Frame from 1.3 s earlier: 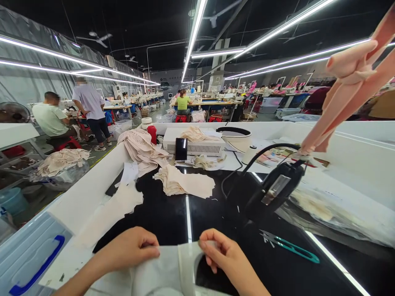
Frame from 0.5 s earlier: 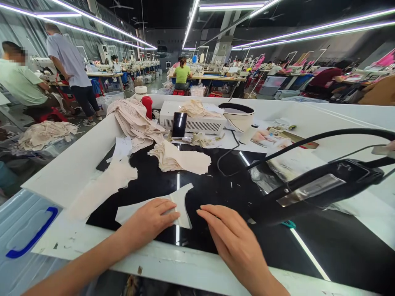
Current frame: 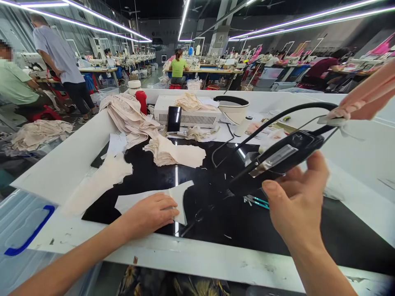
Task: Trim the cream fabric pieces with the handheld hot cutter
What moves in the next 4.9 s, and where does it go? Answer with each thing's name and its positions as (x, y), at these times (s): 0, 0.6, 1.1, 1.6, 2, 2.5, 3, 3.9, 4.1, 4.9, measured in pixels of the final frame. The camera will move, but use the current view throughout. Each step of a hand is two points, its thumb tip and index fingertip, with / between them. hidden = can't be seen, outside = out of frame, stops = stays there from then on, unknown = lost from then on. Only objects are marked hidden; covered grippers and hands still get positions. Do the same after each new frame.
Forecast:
black handheld hot cutter: (272, 164) (262, 175) (247, 192) (237, 190) (237, 191) (238, 191) (238, 191) (238, 190) (238, 190) (236, 187)
left hand: (173, 218)/(177, 215) (181, 220)/(177, 227) (184, 218)/(183, 223) (182, 219)/(183, 224) (183, 216)/(183, 220) (185, 214)/(185, 217) (184, 214)/(184, 217) (177, 220)/(183, 219) stops
right hand: (254, 177)/(263, 163) (224, 176)/(249, 155) (218, 197)/(237, 170) (213, 194)/(233, 169) (210, 197)/(231, 170) (211, 193)/(227, 171) unknown

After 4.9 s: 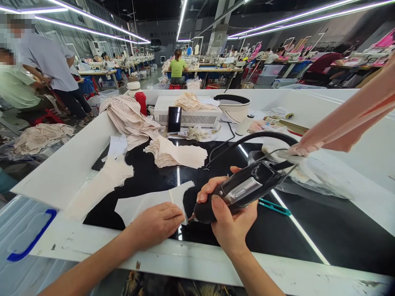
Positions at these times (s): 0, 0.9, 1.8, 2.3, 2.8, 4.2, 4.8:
off-white fabric piece: (156, 199) (156, 199) (156, 212) (149, 214) stops
black handheld hot cutter: (239, 190) (235, 191) (260, 179) (254, 177) (250, 175) (253, 184) (253, 182)
left hand: (180, 222)/(186, 221) (181, 223)/(187, 221) (180, 238)/(185, 236) (190, 215)/(196, 211) (189, 215)/(194, 212) (181, 219)/(186, 217) (179, 221)/(184, 220)
right hand: (209, 190)/(232, 170) (205, 192)/(227, 172) (231, 177)/(254, 163) (224, 175)/(245, 170) (221, 174)/(241, 166) (223, 181)/(244, 177) (224, 179)/(248, 163)

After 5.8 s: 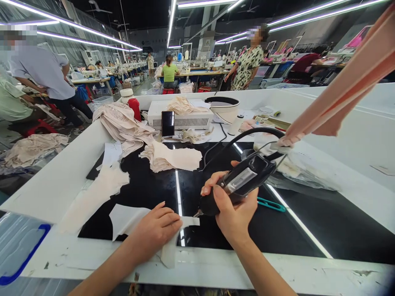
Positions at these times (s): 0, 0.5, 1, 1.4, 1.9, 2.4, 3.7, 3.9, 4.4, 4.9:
off-white fabric piece: (145, 221) (145, 221) (145, 221) (144, 220) (148, 221) (148, 222) (148, 222) (148, 221) (153, 222) (153, 221)
black handheld hot cutter: (238, 183) (239, 189) (244, 190) (239, 191) (245, 201) (244, 208) (219, 187) (218, 188) (223, 201) (217, 193)
left hand: (177, 227)/(183, 226) (177, 227)/(182, 226) (176, 227)/(182, 226) (174, 227)/(183, 222) (166, 226)/(179, 221) (177, 234)/(181, 225) (183, 257)/(184, 229) (183, 258)/(184, 230) (178, 253)/(178, 233) (178, 254)/(179, 234)
right hand: (211, 182)/(232, 164) (212, 187)/(231, 168) (213, 188)/(234, 170) (212, 189)/(232, 171) (211, 198)/(238, 180) (211, 204)/(239, 187) (194, 187)/(213, 177) (192, 187)/(210, 184) (193, 201)/(219, 181) (189, 194)/(213, 176)

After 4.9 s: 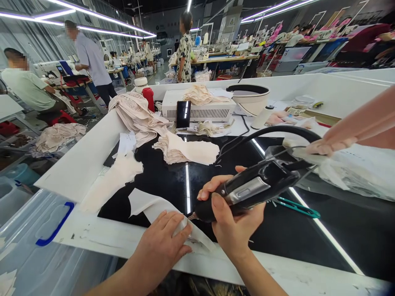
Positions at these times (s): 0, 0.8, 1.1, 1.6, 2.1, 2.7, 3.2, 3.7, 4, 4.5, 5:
off-white fabric piece: (165, 211) (167, 209) (171, 211) (180, 212) (175, 209) stops
black handheld hot cutter: (243, 190) (231, 183) (252, 182) (285, 199) (286, 197) (279, 199) (280, 201) (279, 201) (273, 190) (262, 184) (255, 183)
left hand: (190, 245)/(191, 227) (184, 234)/(190, 224) (180, 216)/(185, 216) (177, 208)/(181, 201) (193, 223)/(200, 225) (200, 227)/(204, 223) (195, 226)/(202, 222) (190, 225)/(200, 221) (191, 224)/(201, 221) (192, 221)/(202, 221) (194, 229)/(202, 224)
right hand: (208, 189)/(238, 171) (203, 181)/(224, 167) (221, 180)/(240, 163) (249, 193)/(273, 174) (244, 191)/(275, 173) (235, 196)/(271, 177) (241, 196)/(270, 176) (240, 196)/(266, 175) (237, 187)/(263, 168) (229, 181)/(252, 164) (224, 181)/(249, 165)

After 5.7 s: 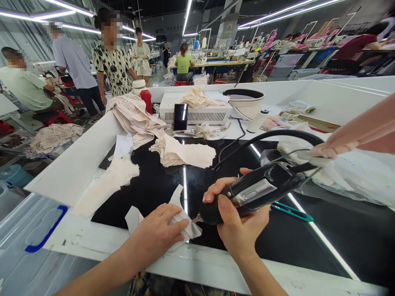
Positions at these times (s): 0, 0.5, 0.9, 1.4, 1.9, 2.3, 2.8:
off-white fabric piece: (174, 215) (174, 217) (175, 218) (174, 228) stops
black handheld hot cutter: (249, 192) (237, 186) (228, 181) (230, 183) (231, 185) (232, 182) (225, 175)
left hand: (181, 232)/(188, 222) (177, 231)/(188, 221) (180, 237)/(189, 222) (169, 210)/(183, 212) (162, 210)/(180, 214) stops
right hand: (216, 189)/(242, 172) (209, 183)/(229, 176) (203, 180)/(222, 177) (204, 182)/(223, 181) (204, 184)/(226, 180) (203, 180)/(228, 170) (199, 174)/(219, 168)

